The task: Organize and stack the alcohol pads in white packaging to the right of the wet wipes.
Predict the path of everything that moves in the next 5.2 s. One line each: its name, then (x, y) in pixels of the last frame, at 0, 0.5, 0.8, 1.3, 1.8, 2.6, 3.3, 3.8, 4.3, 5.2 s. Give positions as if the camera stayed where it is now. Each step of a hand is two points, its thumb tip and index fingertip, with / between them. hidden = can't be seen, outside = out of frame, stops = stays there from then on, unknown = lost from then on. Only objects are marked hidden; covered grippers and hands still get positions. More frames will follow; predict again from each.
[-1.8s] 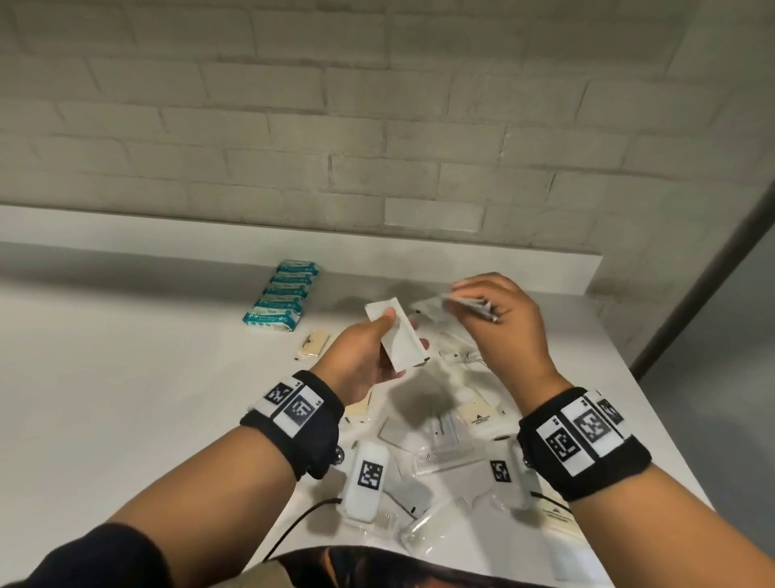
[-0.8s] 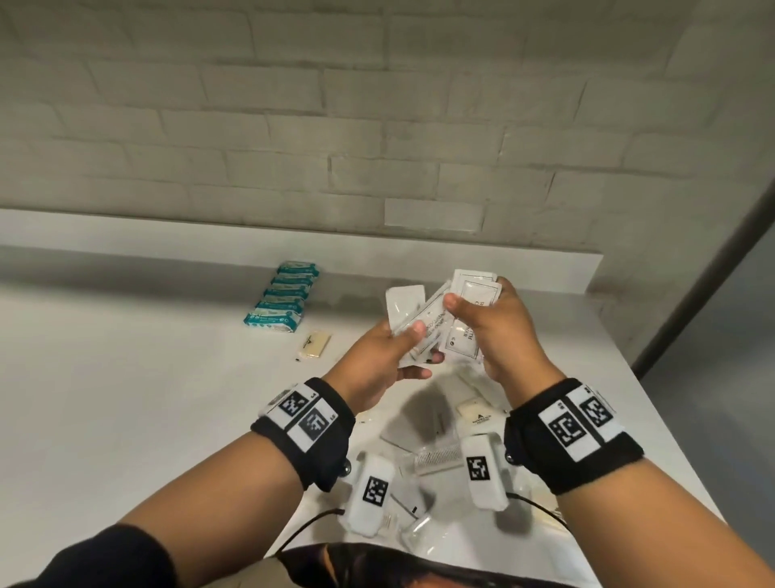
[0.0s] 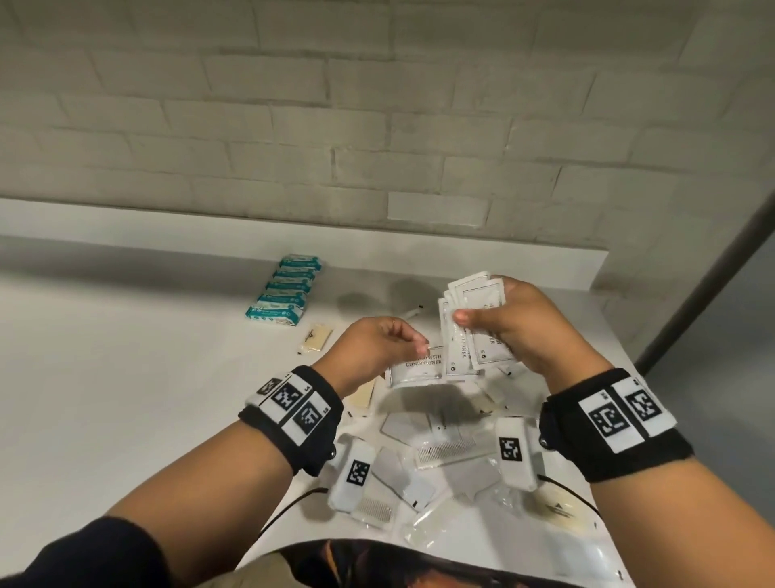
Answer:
stack of white alcohol pads: (472, 327) (444, 331) (434, 334) (412, 322) (352, 322) (298, 362) (339, 365) (343, 302) (353, 299) (365, 278)
left hand: (426, 348)/(424, 344) (445, 350)/(452, 312) (416, 322)/(430, 302) (414, 306)/(438, 321) (368, 297)/(382, 313) (315, 290)/(348, 324) (365, 304)/(389, 325) (332, 273)/(358, 278) (339, 279)/(343, 284) (344, 273)/(351, 264)
right hand: (455, 321)/(455, 296) (432, 306)/(435, 298) (431, 322)/(433, 303) (411, 293)/(413, 271) (357, 311)/(384, 259) (283, 417)/(295, 267) (320, 413)/(325, 262) (352, 306)/(351, 328) (363, 300)/(366, 301) (378, 289)/(377, 269)

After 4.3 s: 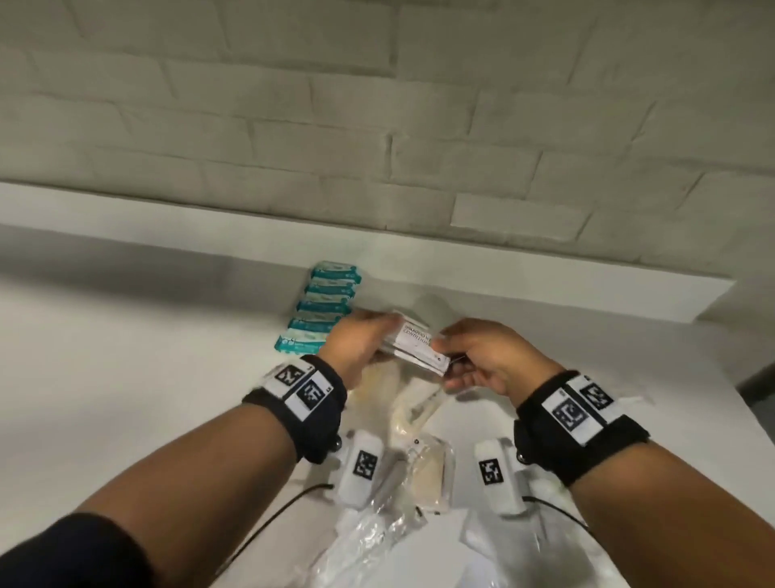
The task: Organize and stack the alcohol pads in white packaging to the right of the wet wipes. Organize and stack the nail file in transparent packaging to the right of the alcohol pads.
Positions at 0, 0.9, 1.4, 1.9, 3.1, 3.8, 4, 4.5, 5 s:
stack of white alcohol pads: (417, 344) (418, 301) (418, 285) stops
bunch of narrow white sachets: hidden hidden hidden hidden (501, 552) (591, 471) (703, 548) outside outside
left hand: (399, 318)/(403, 323) (394, 294)/(400, 280) (393, 273)/(395, 265) (383, 288)/(379, 287) (427, 500)/(425, 505) (517, 565)/(492, 520) (506, 568)/(493, 536) outside/(505, 573) outside/(493, 564)
right hand: (431, 348)/(432, 347) (435, 315)/(433, 288) (428, 297)/(424, 276) (453, 286)/(448, 284) (521, 520)/(522, 516) (595, 502)/(602, 492) (710, 581)/(718, 584) outside outside

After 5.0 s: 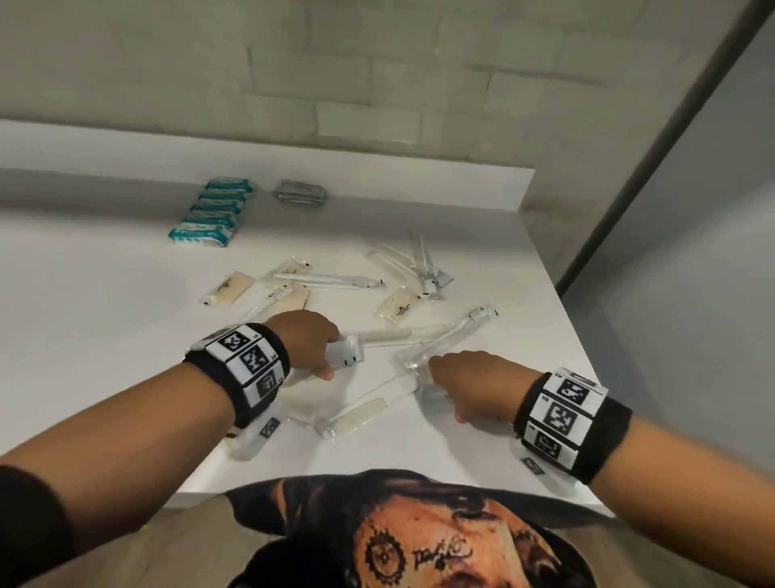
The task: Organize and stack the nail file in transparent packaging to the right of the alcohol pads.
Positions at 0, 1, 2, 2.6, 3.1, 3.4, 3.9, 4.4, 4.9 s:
bunch of narrow white sachets: (426, 376) (438, 257) (389, 227) (345, 221) (326, 221) (299, 218) (289, 228) (287, 212) (322, 221)
left hand: (335, 372)/(334, 347) (406, 280)/(410, 261) (382, 201)/(401, 209) (362, 241)/(368, 229) (312, 225)/(315, 212) (311, 235)/(321, 222) (300, 226)/(323, 225) (303, 212)/(322, 209) (324, 232)/(337, 230)
right hand: (464, 407)/(441, 379) (453, 265)/(454, 258) (395, 240)/(390, 239) (357, 205)/(365, 203) (335, 215)/(337, 216) (316, 210)/(304, 213) (354, 209)/(363, 198) (347, 193)/(353, 191) (327, 210)/(326, 203)

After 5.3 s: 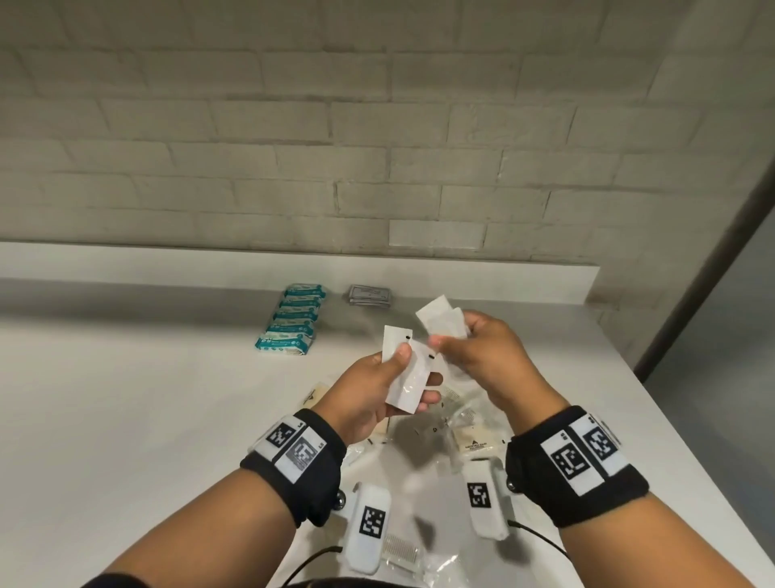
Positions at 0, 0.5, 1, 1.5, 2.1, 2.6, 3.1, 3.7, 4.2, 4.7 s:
bunch of narrow white sachets: (414, 361) (379, 350) (414, 344) (466, 333) (395, 361) (384, 346) (396, 373) (356, 324) (373, 320) (369, 311)
left hand: (412, 346)/(428, 357) (389, 325)/(409, 343) (413, 345)/(413, 331) (402, 379)/(403, 350) (400, 329)/(422, 328) (407, 345)/(404, 331) (422, 352)/(430, 344) (362, 303)/(365, 288) (365, 317)/(366, 298) (364, 324)/(361, 318)
right hand: (428, 340)/(430, 332) (441, 328)/(445, 328) (414, 347)/(418, 330) (453, 326)/(450, 317) (377, 364)/(403, 299) (379, 399)/(420, 280) (392, 406)/(371, 295) (359, 328)/(354, 328) (369, 325)/(377, 332) (366, 326)/(376, 323)

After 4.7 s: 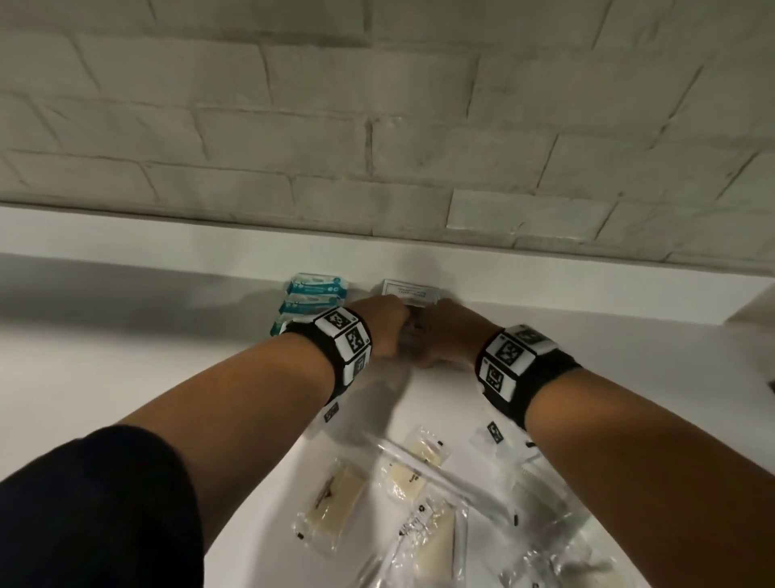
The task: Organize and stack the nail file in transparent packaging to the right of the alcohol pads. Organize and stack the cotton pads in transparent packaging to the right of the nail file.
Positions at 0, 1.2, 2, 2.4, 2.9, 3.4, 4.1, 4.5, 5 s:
bunch of clear-wrapped cotton pads: (333, 501) (344, 484) (406, 494) (434, 482) (489, 515) (515, 552) (539, 575) (655, 576) (474, 529)
left hand: (406, 352)/(400, 337) (343, 523)/(333, 474) (385, 536)/(364, 479) (469, 518)/(419, 495) (531, 586)/(478, 538) outside/(495, 542) outside/(541, 581) outside outside/(537, 560)
right hand: (408, 353)/(419, 343) (443, 502)/(410, 469) outside/(607, 540) outside/(585, 580) outside outside outside outside outside

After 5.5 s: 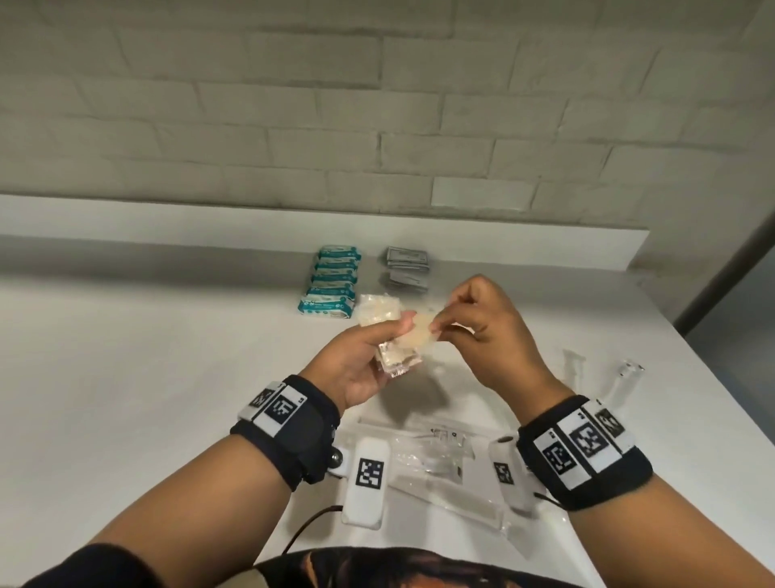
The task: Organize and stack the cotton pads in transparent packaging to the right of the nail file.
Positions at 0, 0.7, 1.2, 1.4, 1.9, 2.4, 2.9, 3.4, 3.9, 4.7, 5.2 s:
bunch of clear-wrapped cotton pads: (387, 332) (366, 327) (338, 331) (330, 328) (346, 326) (337, 304) (335, 321) (325, 325) (342, 331) (333, 319) (332, 327)
clear-wrapped cotton pad: (419, 329) (422, 311) (384, 367) (384, 367) (384, 367) (384, 367) (384, 367) hidden hidden hidden hidden
clear-wrapped cotton pad: hidden hidden (355, 329) (355, 328) (372, 326) (369, 317) (398, 325) (389, 363) (389, 363) (389, 363) hidden
clear-wrapped cotton pad: hidden hidden hidden hidden hidden hidden hidden (333, 323) (363, 322) (394, 320) (381, 355)
left hand: (409, 320)/(417, 318) (389, 326)/(386, 315) (351, 329)/(349, 314) (353, 329)/(352, 317) (370, 321)/(373, 314) (366, 317)/(362, 296) (356, 319)/(355, 307) (339, 323)/(341, 310) (357, 309)/(365, 321) (358, 325)/(356, 316) (343, 329)/(350, 319)
right hand: (434, 330)/(432, 327) (431, 303)/(434, 306) (402, 333)/(399, 335) (370, 325)/(373, 327) (395, 316)/(391, 312) (383, 322)/(387, 318) (412, 302)/(419, 309) (381, 311)/(387, 317) (386, 321)/(386, 321) (409, 305)/(413, 306) (377, 307)/(381, 316)

